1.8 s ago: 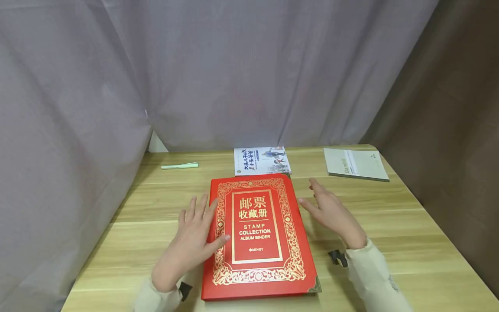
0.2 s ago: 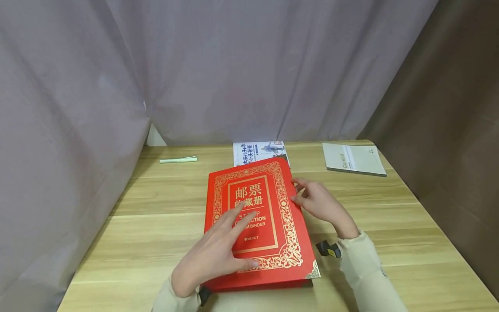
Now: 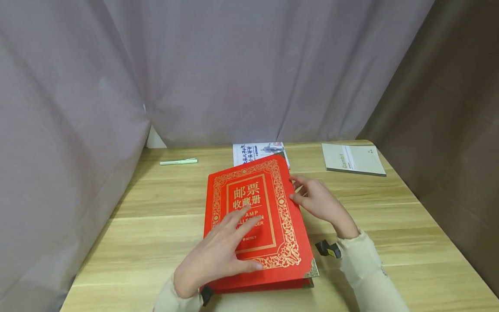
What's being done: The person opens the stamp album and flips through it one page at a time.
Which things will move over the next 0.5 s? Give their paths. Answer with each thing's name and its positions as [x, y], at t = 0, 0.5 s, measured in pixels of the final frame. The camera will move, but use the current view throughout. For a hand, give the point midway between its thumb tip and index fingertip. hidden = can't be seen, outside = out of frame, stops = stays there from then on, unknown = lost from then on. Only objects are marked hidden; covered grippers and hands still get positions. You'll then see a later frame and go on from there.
right hand: [297, 185] [286, 177]

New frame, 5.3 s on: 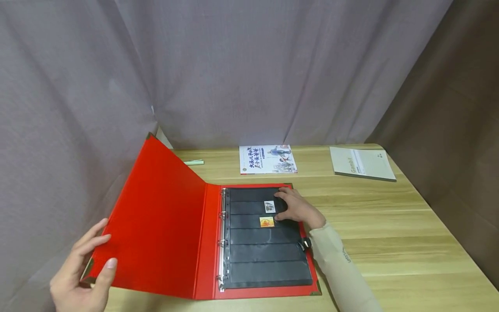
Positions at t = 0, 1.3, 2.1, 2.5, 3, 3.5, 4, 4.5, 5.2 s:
left hand: [121, 244] [95, 256] [103, 258] [107, 259] [110, 264] [119, 266] [142, 261] [166, 257] [185, 257]

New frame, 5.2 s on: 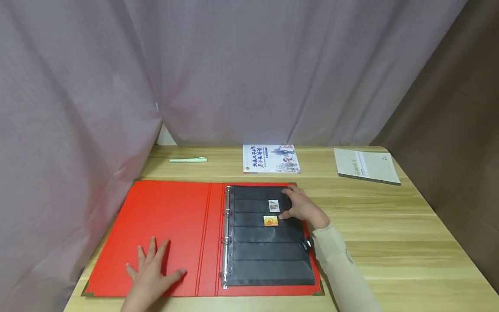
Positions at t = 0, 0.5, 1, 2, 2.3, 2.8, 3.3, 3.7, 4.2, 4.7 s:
black album page with white and yellow stamps: [268, 234] [268, 234] [269, 234] [268, 233] [268, 232] [269, 231] [269, 229] [269, 227] [266, 224] [258, 222]
left hand: [187, 254] [196, 257] stops
right hand: [289, 203] [290, 202] [290, 203] [290, 200] [296, 194] [303, 196] [305, 197] [302, 191] [296, 182] [281, 176]

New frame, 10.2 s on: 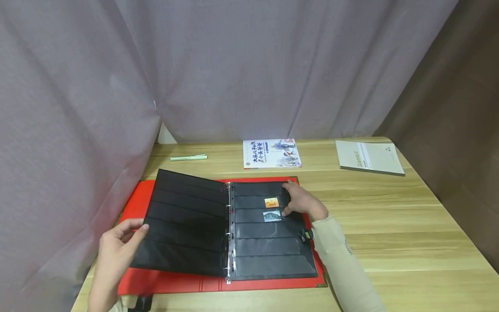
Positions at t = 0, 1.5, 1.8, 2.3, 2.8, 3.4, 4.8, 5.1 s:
left hand: [158, 222] [159, 247] [162, 249] [165, 247] [184, 230] [213, 235] [216, 240] [215, 240]

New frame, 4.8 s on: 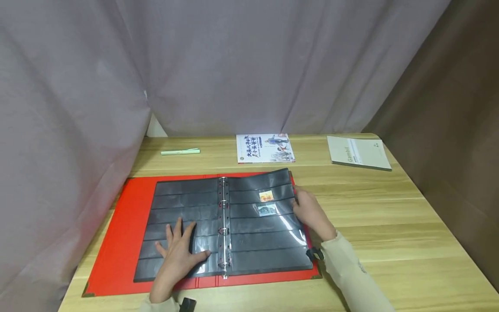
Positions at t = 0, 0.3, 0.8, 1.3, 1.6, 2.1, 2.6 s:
right hand: [300, 192] [302, 193] [300, 192] [301, 188] [299, 185] [297, 180] [288, 175]

